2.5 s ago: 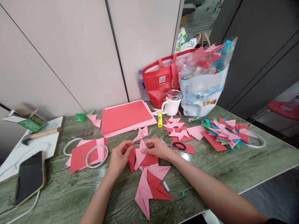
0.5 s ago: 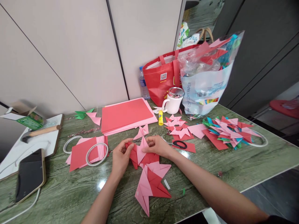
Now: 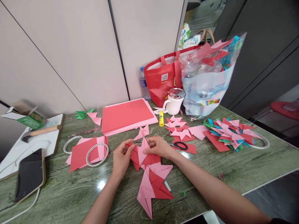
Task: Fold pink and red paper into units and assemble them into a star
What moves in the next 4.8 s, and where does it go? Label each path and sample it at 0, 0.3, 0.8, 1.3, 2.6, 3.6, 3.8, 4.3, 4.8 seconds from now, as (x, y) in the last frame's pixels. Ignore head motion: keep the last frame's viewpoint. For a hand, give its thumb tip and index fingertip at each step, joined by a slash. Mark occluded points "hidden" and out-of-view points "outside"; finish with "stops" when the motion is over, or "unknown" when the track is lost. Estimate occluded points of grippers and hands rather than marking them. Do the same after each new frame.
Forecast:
left hand: (135, 145)/(134, 141) (135, 146)/(134, 142) (136, 146)/(134, 142) (136, 147)/(134, 144) (135, 146)/(134, 142) (137, 147)/(136, 142) (138, 147)/(135, 142) (138, 146)/(137, 143) (141, 150)/(139, 143)
right hand: (143, 153)/(144, 149) (143, 152)/(144, 149) (143, 153)/(147, 152) (143, 154)/(148, 152) (144, 153)/(151, 151) (144, 153)/(150, 151) (143, 153)/(148, 151) (143, 152)/(146, 149) (144, 152)/(147, 147)

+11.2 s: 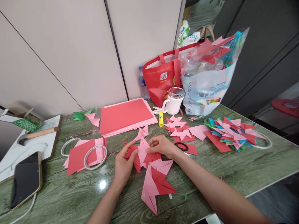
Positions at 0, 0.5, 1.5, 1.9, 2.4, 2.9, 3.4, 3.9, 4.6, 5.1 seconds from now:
left hand: (137, 150)/(136, 142) (137, 149)/(136, 142) (138, 149)/(138, 144) (139, 150)/(139, 145) (139, 150)/(139, 145) (138, 150)/(137, 141) (138, 149)/(129, 138) (135, 145)/(136, 146) (129, 142)/(136, 144) (136, 147)/(137, 148)

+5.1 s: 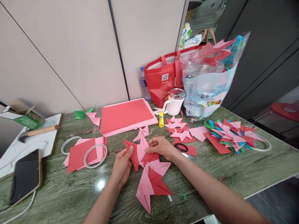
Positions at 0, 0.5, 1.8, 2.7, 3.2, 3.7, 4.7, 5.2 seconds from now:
red folded paper unit: (133, 153) (133, 153) (132, 152) (136, 146) (137, 145) (136, 144) (131, 144) (133, 144)
partly assembled pink and red paper star: (149, 172) (150, 172) (149, 173) (149, 171) (149, 170) stops
left hand: (137, 147)/(138, 147) (138, 147)/(137, 148) (142, 151)/(140, 152) (146, 156)/(143, 155) (144, 153)/(143, 154) (148, 165)/(146, 153) (142, 151)/(139, 153) (143, 152)/(139, 155)
right hand: (144, 153)/(148, 148) (144, 153)/(148, 148) (145, 153)/(148, 147) (150, 152)/(150, 145) (150, 150)/(151, 143) (148, 142)/(150, 140) (148, 143)/(147, 138) (147, 144)/(147, 137)

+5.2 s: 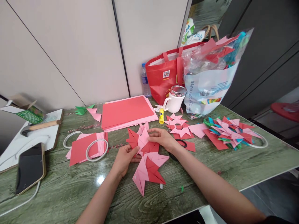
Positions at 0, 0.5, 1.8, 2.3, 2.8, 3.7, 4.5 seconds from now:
red folded paper unit: (133, 139) (129, 137) (134, 142) (130, 145) (128, 149) stops
partly assembled pink and red paper star: (148, 162) (144, 157) (145, 168) (138, 172) (137, 173) (137, 173) (134, 179)
small red paper square: (84, 149) (84, 149) (84, 149) (84, 149) (84, 149) (86, 146) (81, 137)
left hand: (143, 146)/(139, 149) (139, 144)/(136, 146) (143, 152)/(139, 155) (136, 155)/(131, 159) (87, 144)/(82, 134) (84, 143)/(81, 135) (62, 137)/(65, 135)
right hand: (147, 139)/(147, 132) (151, 146)/(147, 131) (154, 130)/(149, 129) (151, 136)/(143, 126) (150, 132)/(144, 130) (151, 152)/(143, 160) (130, 157)/(133, 152)

